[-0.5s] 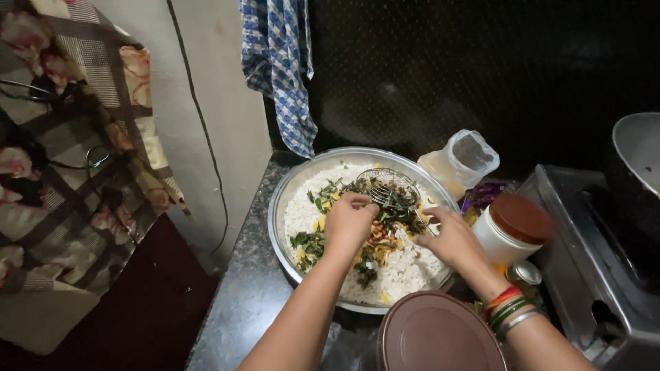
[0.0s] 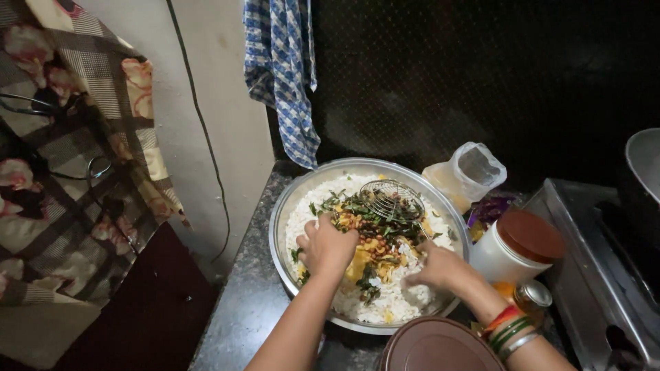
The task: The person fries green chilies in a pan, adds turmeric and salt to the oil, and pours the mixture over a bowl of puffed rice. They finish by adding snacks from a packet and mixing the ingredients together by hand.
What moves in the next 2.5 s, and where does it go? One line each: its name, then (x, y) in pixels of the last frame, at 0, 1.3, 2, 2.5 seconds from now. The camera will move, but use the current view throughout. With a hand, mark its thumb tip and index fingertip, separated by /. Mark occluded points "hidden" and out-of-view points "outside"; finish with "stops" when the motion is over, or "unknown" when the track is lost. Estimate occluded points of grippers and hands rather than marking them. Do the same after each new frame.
handful of fried green chilies and leaves: (377, 233) (407, 192) (543, 124) hidden
left hand: (356, 234)/(330, 215) (403, 189)/(403, 174) (530, 140)/(561, 86) outside
right hand: (404, 280)/(422, 248) (420, 211)/(413, 198) (543, 155)/(530, 118) outside

